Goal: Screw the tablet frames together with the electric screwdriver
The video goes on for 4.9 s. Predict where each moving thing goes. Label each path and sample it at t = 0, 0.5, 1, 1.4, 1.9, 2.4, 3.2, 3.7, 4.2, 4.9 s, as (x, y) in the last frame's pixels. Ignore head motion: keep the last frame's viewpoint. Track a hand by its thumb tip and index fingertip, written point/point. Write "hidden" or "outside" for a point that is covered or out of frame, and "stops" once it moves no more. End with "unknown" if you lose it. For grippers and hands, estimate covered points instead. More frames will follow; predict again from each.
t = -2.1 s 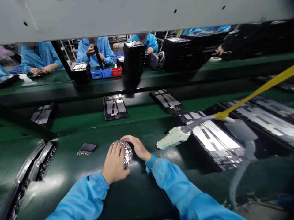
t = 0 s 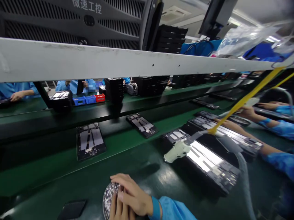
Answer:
round metal screw tray: (115, 200) (117, 198) (115, 201) (117, 210) (115, 212) (114, 212) (114, 213) (112, 212) (119, 216) (124, 206)
right hand: (118, 197)/(110, 184) (123, 195)/(116, 182) (119, 196)/(113, 182) (119, 196)/(113, 188) (120, 200)/(113, 190) (118, 190)/(109, 185) (119, 185)/(111, 187) (118, 192)/(113, 191) (121, 199)/(115, 191) (123, 188)/(115, 185)

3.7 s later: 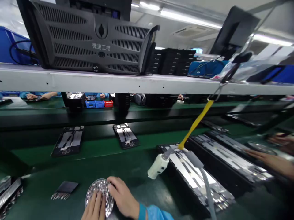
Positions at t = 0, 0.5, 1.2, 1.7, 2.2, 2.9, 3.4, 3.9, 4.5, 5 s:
round metal screw tray: (100, 197) (104, 201) (109, 194) (111, 201) (111, 199) (112, 197) (114, 199) (114, 204) (110, 200) (114, 202)
left hand: (100, 208)/(106, 193) (109, 219)/(111, 198) (119, 210)/(113, 183) (116, 219)/(112, 190) outside/(119, 192) (120, 211)/(117, 184) (121, 219)/(116, 188) outside/(117, 193) (127, 218)/(120, 191) (114, 198)/(113, 200)
right hand: (107, 180)/(104, 181) (108, 187)/(105, 181) (112, 178)/(106, 176) (119, 178)/(112, 178) (116, 179)/(111, 179) (114, 180)/(108, 178) (120, 183)/(115, 181) (122, 180)/(115, 181) (114, 182)/(109, 182) (107, 168)/(105, 163)

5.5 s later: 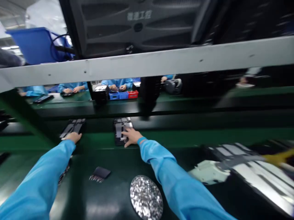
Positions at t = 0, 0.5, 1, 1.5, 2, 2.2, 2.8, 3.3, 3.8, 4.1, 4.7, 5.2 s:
round metal screw tray: (146, 197) (146, 197) (146, 197) (147, 199) outside outside outside outside (188, 216) (181, 190) (180, 186) (183, 186)
black and silver tablet frame: (73, 128) (80, 124) (116, 134) hidden (142, 197) (148, 190) (152, 184) (145, 182) (138, 185) (135, 184) (144, 203) (144, 200)
black and silver tablet frame: (124, 131) (132, 123) (161, 130) (144, 136) stops
left hand: (86, 136)/(84, 131) (91, 125)/(91, 121) (118, 138)/(123, 128) outside outside/(173, 214) outside/(173, 215) (184, 205)/(176, 186) (133, 190)/(134, 177) (157, 161)/(142, 145) (147, 153)/(140, 148) (141, 162)/(134, 160) (111, 171)/(109, 171)
right hand: (126, 146)/(121, 133) (130, 130)/(124, 125) (152, 138)/(152, 129) (140, 214)/(135, 174) outside/(175, 193) outside/(186, 201) outside/(191, 201) outside/(184, 202) outside/(178, 191) (179, 208)/(174, 170) (178, 199)/(176, 167) (201, 182)/(193, 170)

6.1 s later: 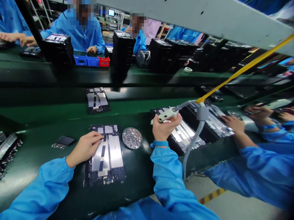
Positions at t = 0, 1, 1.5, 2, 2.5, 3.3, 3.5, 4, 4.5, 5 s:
black and silver tablet frame: (106, 155) (103, 158) (100, 153) (102, 151) (102, 152) (114, 172) (114, 175) (114, 171) (115, 176) (116, 176)
white electric screwdriver: (166, 116) (163, 100) (185, 109) (182, 111) (180, 111) (121, 105) (116, 104) (125, 111) (123, 110) (116, 112)
left hand: (102, 139)/(105, 138) (117, 134)/(117, 129) (113, 189)/(125, 173) (119, 144)/(114, 133) (112, 129)/(106, 126) (114, 146)/(114, 135) (117, 149)/(118, 138) (117, 146)/(116, 139) (119, 151)/(118, 142) (120, 151)/(120, 141)
right hand: (156, 116)/(176, 112) (154, 105)/(155, 101) (147, 111)/(151, 102) (144, 110)/(144, 109) (144, 110)/(144, 110) (141, 119)/(146, 112) (138, 117)/(140, 112) (133, 119)/(135, 115) stops

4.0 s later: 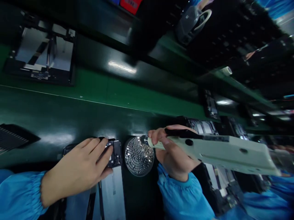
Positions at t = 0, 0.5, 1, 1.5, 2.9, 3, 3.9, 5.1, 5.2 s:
black and silver tablet frame: (94, 186) (93, 193) (92, 195) (92, 197) (92, 203) (91, 203) (91, 199) (91, 206) (92, 206)
white electric screwdriver: (214, 151) (213, 150) (209, 151) (208, 151) (175, 185) (177, 183) (204, 155) hidden hidden
left hand: (109, 164)/(111, 148) (110, 173)/(112, 155) (112, 173)/(117, 153) (112, 173)/(118, 152) (116, 172)/(120, 151) (116, 173)/(119, 151) (112, 173)/(118, 152) (115, 173)/(118, 151) (115, 173)/(118, 151)
right hand: (162, 135)/(171, 129) (161, 135)/(169, 132) (160, 136)/(169, 128) (160, 136)/(167, 133) (131, 160)/(137, 155) (131, 160)/(138, 157) (156, 141)/(163, 132) (133, 185)/(136, 180) (130, 181)/(132, 177)

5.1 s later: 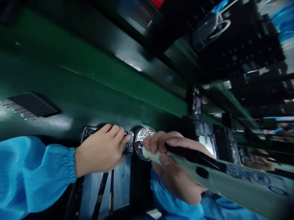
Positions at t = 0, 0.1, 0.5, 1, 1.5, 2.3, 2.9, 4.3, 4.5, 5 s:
white electric screwdriver: (218, 178) (214, 176) (218, 177) (223, 178) (224, 179) (212, 169) (212, 168) (239, 180) stops
left hand: (126, 153)/(129, 135) (126, 153)/(129, 135) (125, 152)/(127, 137) (126, 152)/(128, 137) (126, 152)/(128, 136) (126, 153)/(127, 136) (126, 152)/(127, 136) (126, 146)/(123, 146) stops
right hand: (159, 153)/(170, 145) (155, 151)/(166, 143) (163, 154)/(179, 144) (160, 153)/(180, 144) (160, 152)/(178, 144) (155, 150)/(167, 141) (155, 150)/(171, 141) (171, 160)/(192, 148) (171, 159)/(193, 148) (170, 155)/(192, 150)

